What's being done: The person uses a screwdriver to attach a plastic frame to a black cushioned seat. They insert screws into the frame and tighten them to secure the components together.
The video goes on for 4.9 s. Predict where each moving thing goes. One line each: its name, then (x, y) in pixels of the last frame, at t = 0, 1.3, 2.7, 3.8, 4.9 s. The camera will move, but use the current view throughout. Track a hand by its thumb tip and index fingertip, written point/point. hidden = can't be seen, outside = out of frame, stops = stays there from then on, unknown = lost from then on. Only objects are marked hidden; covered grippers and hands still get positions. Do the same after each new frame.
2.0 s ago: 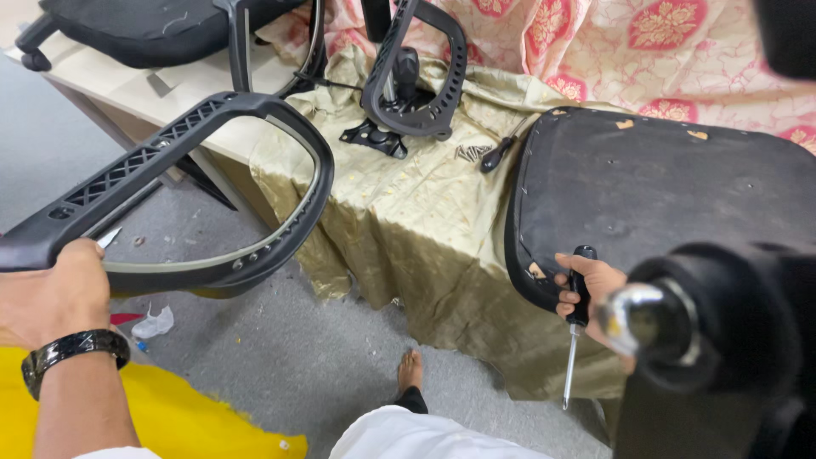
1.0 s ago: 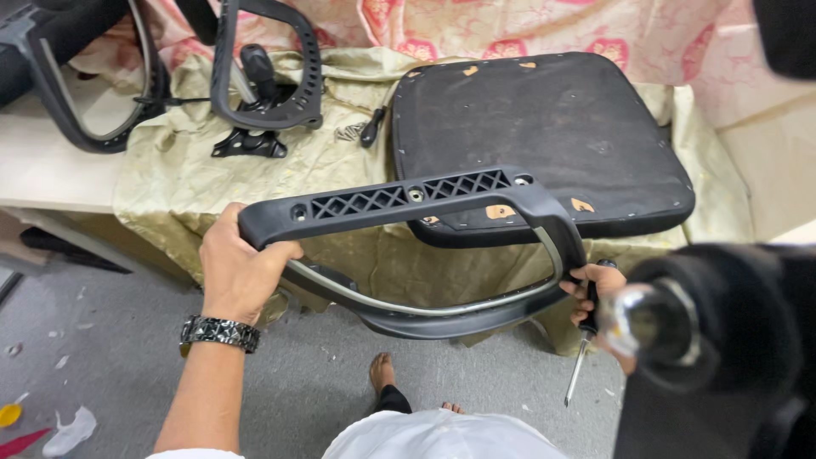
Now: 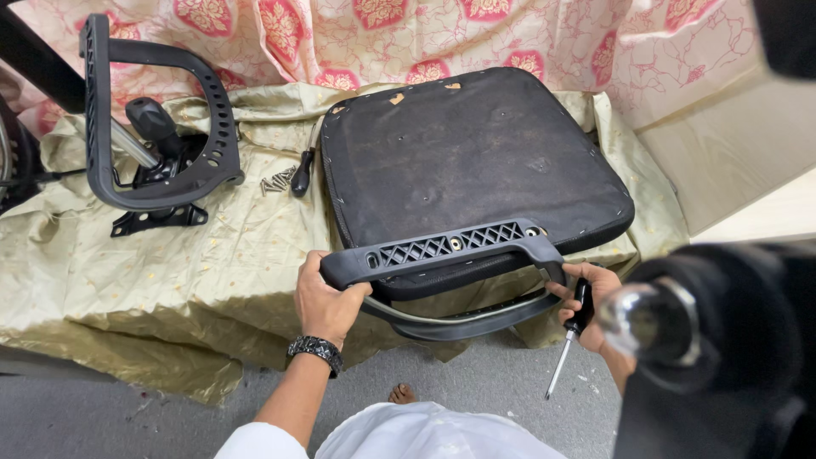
black plastic armrest frame with silver trim: (455, 249) (472, 266) (461, 273) (450, 276) (442, 281)
large black-handled screwdriver: (573, 329) (553, 307) (577, 271) (570, 269) (568, 266)
left hand: (367, 287)/(339, 268) (375, 299)/(352, 271) (374, 302)/(351, 268) (373, 296)/(344, 259) (488, 264)/(473, 231)
right hand: (573, 269)/(563, 279) (571, 247)/(554, 260) (536, 272)/(564, 259) (529, 271)/(560, 258) (529, 275)/(555, 266)

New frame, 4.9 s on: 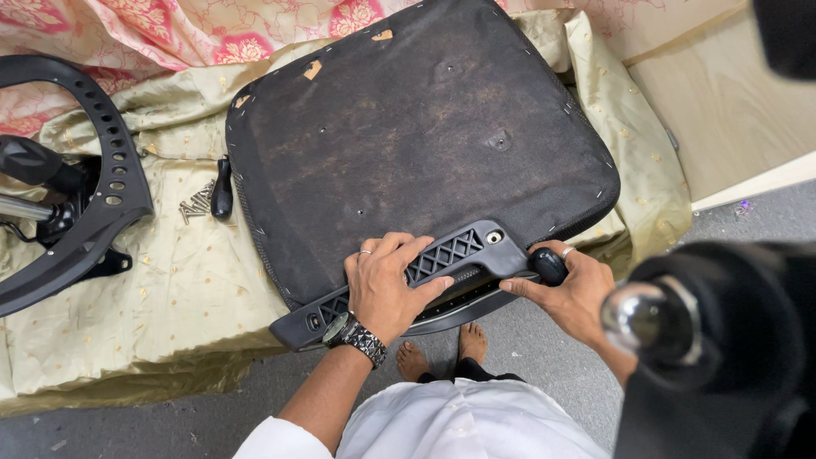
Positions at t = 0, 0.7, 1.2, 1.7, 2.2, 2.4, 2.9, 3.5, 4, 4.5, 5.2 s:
black plastic armrest frame with silver trim: (414, 277) (416, 276) (418, 272) (424, 273) (417, 274) (420, 271) (427, 266) stops
large black-handled screwdriver: (548, 266) (550, 264) (552, 262) (535, 213) (525, 243) (511, 227) (451, 180) (396, 202) (308, 230) (286, 231) (289, 185)
left hand: (450, 286)/(429, 244) (453, 285)/(432, 244) (452, 285)/(433, 244) (453, 288)/(433, 246) (435, 278)/(406, 226) (430, 271)/(403, 229) (429, 229)/(444, 239) (368, 242)/(375, 282) (270, 277)/(287, 315) (233, 293)/(277, 300) (212, 270)/(202, 228)
right hand: (501, 288)/(534, 263) (504, 288)/(535, 266) (508, 286)/(536, 264) (500, 224)/(519, 219) (468, 201)/(481, 190) (462, 189)/(468, 165) (450, 119)/(477, 86) (403, 170)/(448, 102) (316, 198)/(373, 130) (288, 198)/(349, 133) (268, 161)/(332, 99)

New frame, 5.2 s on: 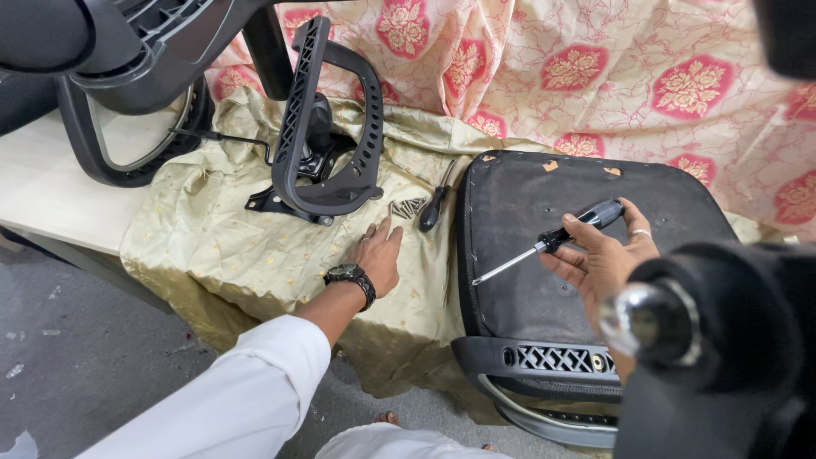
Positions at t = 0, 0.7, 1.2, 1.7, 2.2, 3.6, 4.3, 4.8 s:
large black-handled screwdriver: (548, 242) (553, 243) (559, 235) (559, 233) (560, 233) (504, 274) (503, 287) (508, 289)
small metal screw: hidden hidden hidden (409, 206) (405, 214) (439, 330) (389, 333) (396, 324)
left hand: (386, 264)/(397, 229) (395, 244)/(395, 215) (405, 232)/(408, 205) (402, 223)/(406, 223) (411, 215)/(403, 220) (426, 337)/(441, 326) (375, 343)/(394, 326) (373, 328)/(388, 314)
right hand: (569, 220)/(620, 204) (572, 220)/(621, 206) (578, 214)/(630, 203) (579, 210)/(627, 200) (578, 212)/(625, 197) (522, 266)/(588, 232) (516, 279)/(590, 250) (514, 282)/(585, 256)

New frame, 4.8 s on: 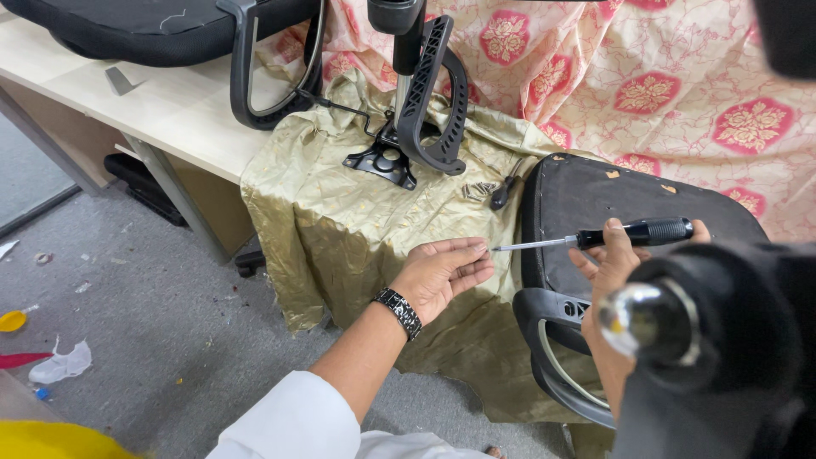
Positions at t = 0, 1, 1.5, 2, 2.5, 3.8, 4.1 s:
large black-handled screwdriver: (589, 238) (598, 240) (598, 240) (606, 236) (602, 233) (642, 263) (682, 273)
small metal screw: (492, 250) (507, 252) (510, 249) (516, 254) (510, 254) (575, 282) (621, 296)
left hand: (475, 247)/(484, 244) (497, 254)/(503, 250) (504, 250)/(506, 247) (507, 256)/(509, 251) (501, 257)/(504, 250) (575, 282)/(568, 281) (630, 301)/(614, 291)
right hand: (602, 226)/(659, 220) (636, 226)/(689, 224) (648, 232)/(690, 228) (687, 219)/(722, 214) (682, 220)/(732, 213) (663, 242)/(739, 236) (704, 247)/(783, 239)

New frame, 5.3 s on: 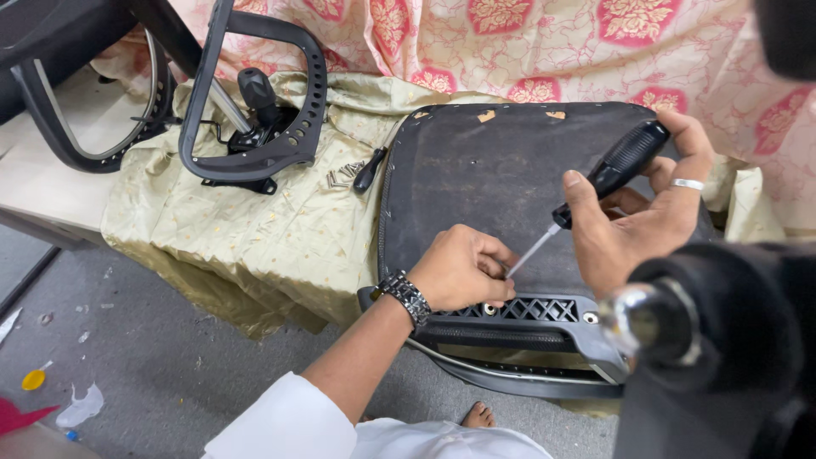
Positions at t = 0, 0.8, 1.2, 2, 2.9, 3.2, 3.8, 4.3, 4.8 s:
large black-handled screwdriver: (570, 212) (599, 283) (605, 286) (610, 265) (566, 269) (559, 272) (518, 270) (484, 263) (482, 267)
small metal screw: (504, 277) (477, 314) (474, 310) hidden (481, 311) stops
left hand: (509, 290)/(514, 269) (465, 298)/(482, 272) (463, 295)/(480, 272) (474, 308)/(490, 284) (480, 306)/(485, 299) (480, 316)/(483, 301) (477, 315)/(482, 301) stops
right hand: (577, 175)/(666, 121) (618, 257)/(748, 243) (622, 260)/(738, 248) (623, 240)/(725, 220) (573, 240)/(670, 209) (568, 245)/(667, 219) (512, 254)/(588, 220) (480, 255)/(511, 214) (478, 257)/(511, 220)

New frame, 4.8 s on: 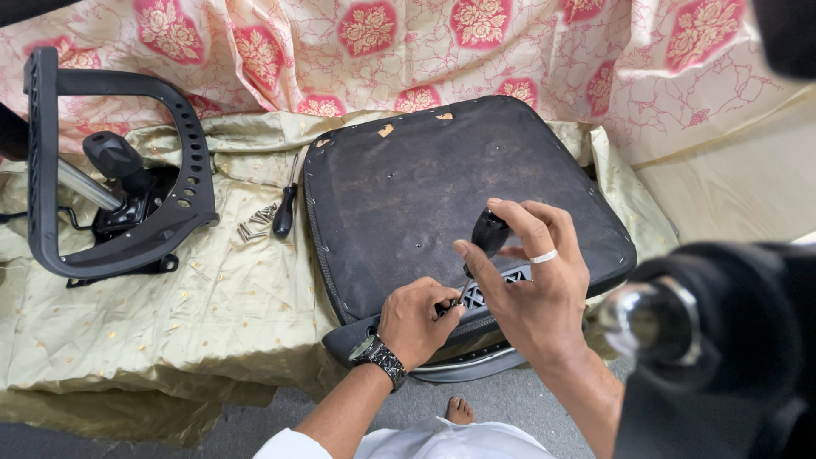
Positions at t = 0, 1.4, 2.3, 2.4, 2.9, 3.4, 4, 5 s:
right hand: (469, 247)/(495, 201) (474, 267)/(506, 230) (472, 259)/(500, 223) (468, 259)/(501, 224) (466, 258)/(499, 216) (457, 258)/(490, 217) (450, 263)/(479, 218) (468, 265)/(494, 223)

